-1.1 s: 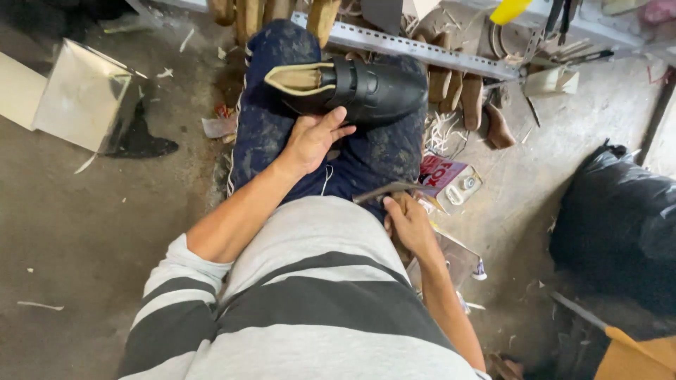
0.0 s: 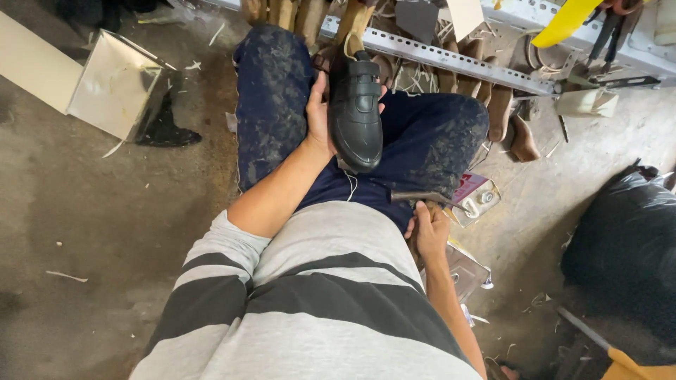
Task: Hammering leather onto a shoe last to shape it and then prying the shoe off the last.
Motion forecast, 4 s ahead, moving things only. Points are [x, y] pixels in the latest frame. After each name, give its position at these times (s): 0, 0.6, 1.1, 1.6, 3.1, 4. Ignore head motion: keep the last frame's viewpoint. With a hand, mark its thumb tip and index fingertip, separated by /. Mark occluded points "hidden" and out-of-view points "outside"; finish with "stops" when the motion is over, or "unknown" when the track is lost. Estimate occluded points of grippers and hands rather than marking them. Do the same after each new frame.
black leather shoe on a last: [356, 108] [367, 96] [374, 97] [417, 171] outside hidden
wooden-handled cobbler's hammer: [421, 209] [421, 207] [422, 216] hidden [390, 219] [402, 221]
left hand: [321, 73]/[372, 73] [343, 71]/[371, 78] [371, 93]/[364, 68] [400, 200]/[436, 210] [308, 135]/[305, 98] [399, 176]/[423, 138]
right hand: [420, 203]/[416, 217] [419, 201]/[416, 215] [416, 210]/[413, 223] [459, 173]/[419, 158] unknown

